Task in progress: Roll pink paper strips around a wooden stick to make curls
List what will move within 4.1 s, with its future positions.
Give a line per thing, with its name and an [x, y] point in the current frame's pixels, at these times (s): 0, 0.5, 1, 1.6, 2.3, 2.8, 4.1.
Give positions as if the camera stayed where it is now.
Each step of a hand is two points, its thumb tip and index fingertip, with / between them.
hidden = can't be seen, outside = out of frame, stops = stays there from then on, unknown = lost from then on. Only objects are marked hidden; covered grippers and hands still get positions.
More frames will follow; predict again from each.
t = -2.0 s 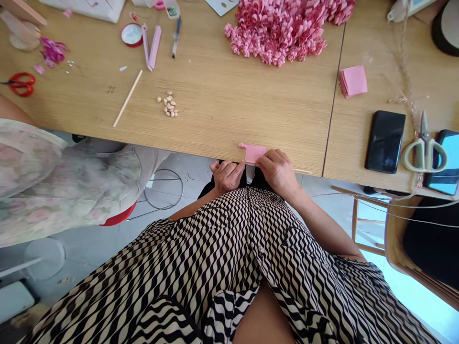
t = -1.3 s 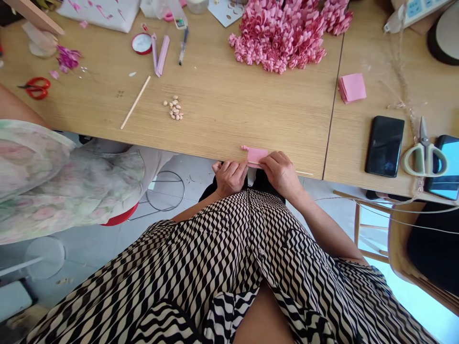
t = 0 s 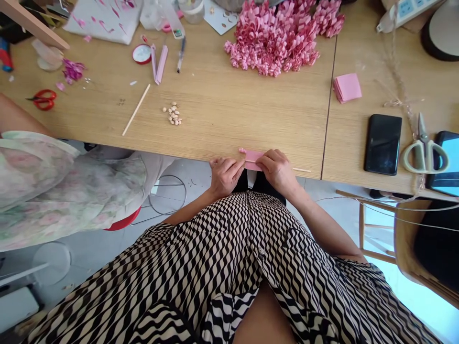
left hand: [243, 167]/[245, 161] [246, 164]/[247, 160] [246, 162]/[247, 156] [245, 165]/[248, 158] [245, 162]/[249, 153] stops
right hand: [259, 162]/[256, 165] [258, 164]/[254, 163] [256, 165]/[252, 161] [255, 164]/[252, 162] [256, 161]/[253, 158] [256, 161]/[253, 159] [261, 160]/[255, 154]

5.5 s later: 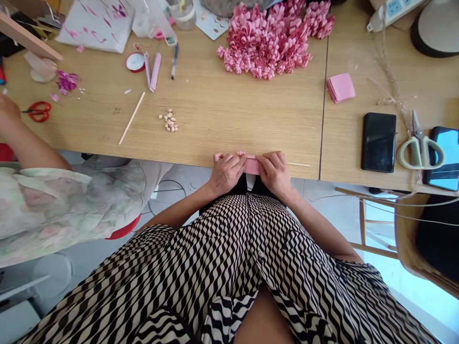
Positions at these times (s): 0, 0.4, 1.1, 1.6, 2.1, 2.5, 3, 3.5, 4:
left hand: [246, 164]/[248, 156] [245, 161]/[248, 155] [246, 155]/[246, 153] [246, 154]/[245, 153] [245, 155]/[244, 154] [245, 155]/[244, 154] [245, 154]/[244, 154] [245, 152]/[244, 152] [237, 170]/[238, 168]

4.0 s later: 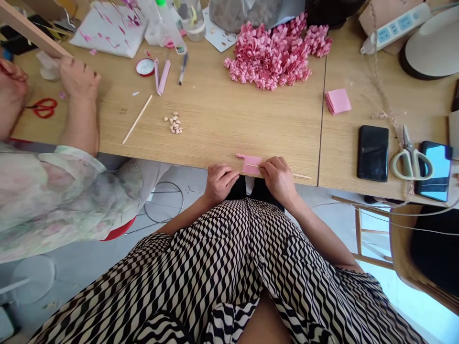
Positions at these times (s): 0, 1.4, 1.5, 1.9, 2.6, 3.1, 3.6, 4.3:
left hand: [238, 174]/[239, 172] [240, 178]/[241, 173] [240, 180]/[242, 175] [241, 178]/[243, 173] [240, 177]/[243, 172] [241, 177]/[244, 171] [244, 176]/[244, 169] [246, 174]/[244, 161]

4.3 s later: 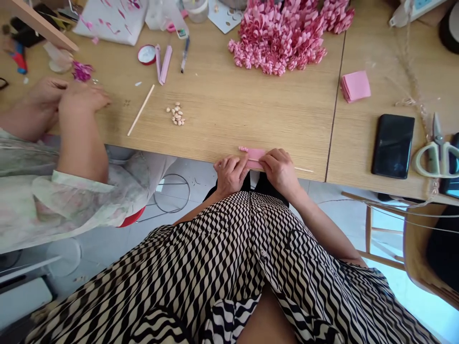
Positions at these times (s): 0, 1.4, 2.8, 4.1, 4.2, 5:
right hand: [260, 160]/[258, 163] [264, 156]/[261, 159] [264, 155]/[261, 158] [267, 154]/[263, 154] stops

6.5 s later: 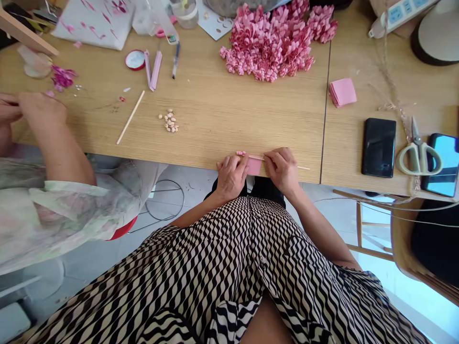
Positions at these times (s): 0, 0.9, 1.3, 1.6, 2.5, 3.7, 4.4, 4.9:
thin wooden stick: [277, 162] [277, 162] [277, 162] [277, 162] [282, 163] [279, 166] [275, 171] [275, 174]
left hand: [249, 166]/[248, 155] [246, 163]/[248, 154] [245, 155]/[249, 151] [247, 155]/[247, 153] [247, 157]/[247, 154] [245, 154]/[244, 153] [238, 178]/[240, 174] [241, 180]/[242, 178]
right hand: [267, 157]/[262, 157] [261, 160]/[260, 158] [261, 159]/[259, 159] [262, 158]/[260, 159] [267, 159]/[264, 162] [265, 161]/[263, 163] [258, 169]/[255, 171] [259, 172]/[257, 175]

